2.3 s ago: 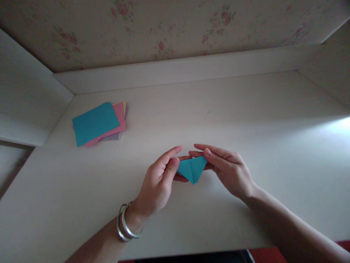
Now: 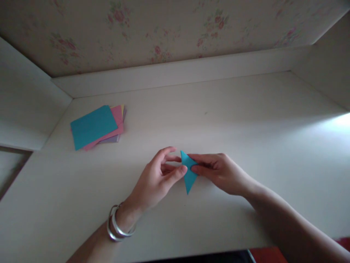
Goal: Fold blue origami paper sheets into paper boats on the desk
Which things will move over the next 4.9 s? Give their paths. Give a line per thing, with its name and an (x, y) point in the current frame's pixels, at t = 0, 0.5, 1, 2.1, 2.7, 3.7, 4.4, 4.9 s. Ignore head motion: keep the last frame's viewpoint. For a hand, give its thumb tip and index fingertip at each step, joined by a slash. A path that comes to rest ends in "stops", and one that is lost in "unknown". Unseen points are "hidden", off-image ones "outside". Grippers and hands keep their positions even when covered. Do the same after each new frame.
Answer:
folded blue origami paper: (188, 171) (187, 161) (187, 169) (189, 182) (191, 183) (188, 167) (185, 171) (181, 169)
left hand: (186, 166)/(179, 151) (179, 160)/(173, 163) (187, 170)/(188, 158) (189, 175)/(185, 158) (190, 175)/(193, 169) (191, 170)/(191, 157) (190, 170)/(189, 161) (178, 164)/(183, 153)
right hand: (191, 167)/(180, 158) (191, 157)/(188, 156) (190, 160)/(188, 170) (189, 169)/(186, 171) (188, 168)/(186, 167) (186, 173)/(182, 151) (185, 177)/(184, 155) (194, 168)/(185, 163)

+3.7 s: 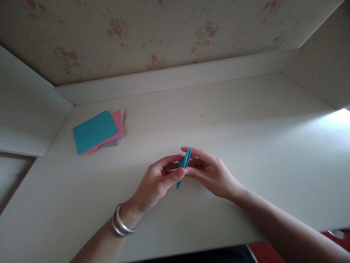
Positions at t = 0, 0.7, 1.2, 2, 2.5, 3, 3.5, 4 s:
folded blue origami paper: (184, 167) (181, 171) (177, 169) (179, 170) (177, 175) (175, 177) (179, 171) (178, 172)
left hand: (186, 170)/(187, 158) (185, 169)/(185, 161) (175, 164)/(179, 154) (180, 164)/(179, 159) (177, 159)/(179, 160) (178, 161)/(175, 158) (177, 163)/(176, 148) (178, 163)/(171, 164)
right hand: (182, 172)/(178, 152) (181, 176)/(180, 155) (189, 168)/(180, 163) (193, 171)/(180, 168) (192, 177)/(179, 175) (182, 184)/(178, 180) (186, 180)/(184, 176) (184, 181)/(178, 166)

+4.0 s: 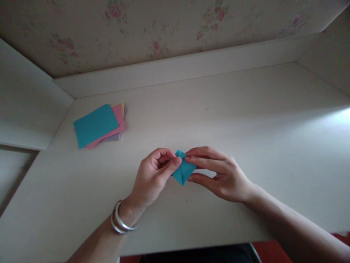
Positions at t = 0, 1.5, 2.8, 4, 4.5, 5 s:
folded blue origami paper: (183, 168) (191, 164) (193, 171) (187, 162) (192, 171) (192, 164)
left hand: (182, 159)/(174, 160) (181, 164)/(184, 155) (185, 165)/(192, 162) (183, 163)/(187, 154) (184, 165)/(184, 160) (187, 166)/(192, 164)
right hand: (189, 178)/(182, 162) (199, 161)/(195, 156) (190, 158)/(188, 153) (192, 161)/(186, 162) (197, 168)/(189, 165) (191, 161)/(196, 163)

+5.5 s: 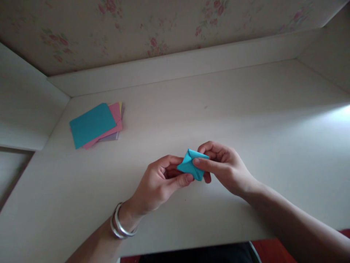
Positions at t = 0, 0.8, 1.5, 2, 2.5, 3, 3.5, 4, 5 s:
folded blue origami paper: (193, 164) (192, 167) (192, 174) (188, 162) (190, 168) (182, 161) (187, 159) (187, 157) (184, 160)
left hand: (195, 178)/(192, 167) (192, 170)/(189, 170) (190, 171)/(191, 163) (188, 166)/(190, 153) (188, 166)/(196, 164) (181, 158)/(183, 153) (186, 165)/(192, 155) (187, 164)/(193, 156) (180, 168)/(187, 153)
right hand: (193, 160)/(199, 161) (192, 163)/(187, 164) (196, 185)/(190, 168) (190, 155)/(195, 175) (188, 157)/(199, 181) (186, 159)/(178, 160) (187, 165)/(183, 156) (189, 162)/(186, 156) (189, 168)/(180, 159)

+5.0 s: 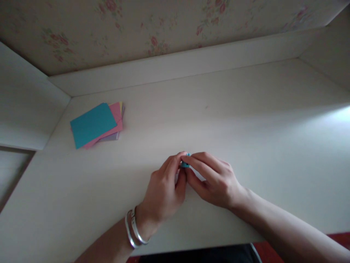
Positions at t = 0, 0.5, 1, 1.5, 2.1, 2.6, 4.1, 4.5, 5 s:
folded blue origami paper: (185, 161) (181, 168) (182, 167) (186, 167) (186, 162) (185, 168) (187, 159) (187, 159) (189, 156)
left hand: (181, 170)/(188, 154) (180, 168)/(190, 155) (183, 167)/(181, 154) (179, 171)/(189, 151) (185, 170)/(187, 147) (184, 161)/(183, 156) (183, 161)/(186, 155) (185, 162)/(190, 153) (190, 166)/(183, 150)
right hand: (190, 169)/(182, 160) (193, 173)/(182, 172) (193, 172)/(187, 167) (198, 169)/(188, 167) (199, 163)/(189, 163) (197, 166)/(184, 168) (193, 157)/(189, 157) (193, 159)/(189, 159) (194, 161)/(187, 151)

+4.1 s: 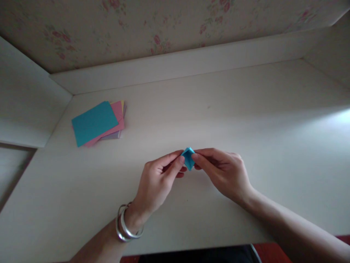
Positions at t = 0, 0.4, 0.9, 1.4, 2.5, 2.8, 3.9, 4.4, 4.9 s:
left hand: (184, 160)/(187, 155) (186, 161)/(191, 152) (191, 165)/(184, 150) (188, 165)/(184, 154) (186, 167)/(186, 144) (184, 166)/(185, 145) (177, 157)/(169, 155) (181, 162)/(184, 152) (182, 160)/(184, 156)
right hand: (194, 156)/(190, 156) (194, 159)/(190, 158) (196, 161)/(188, 150) (195, 165)/(190, 155) (201, 164)/(196, 143) (198, 162)/(193, 149) (192, 164)/(188, 158) (192, 167)/(186, 163) (193, 163)/(190, 163)

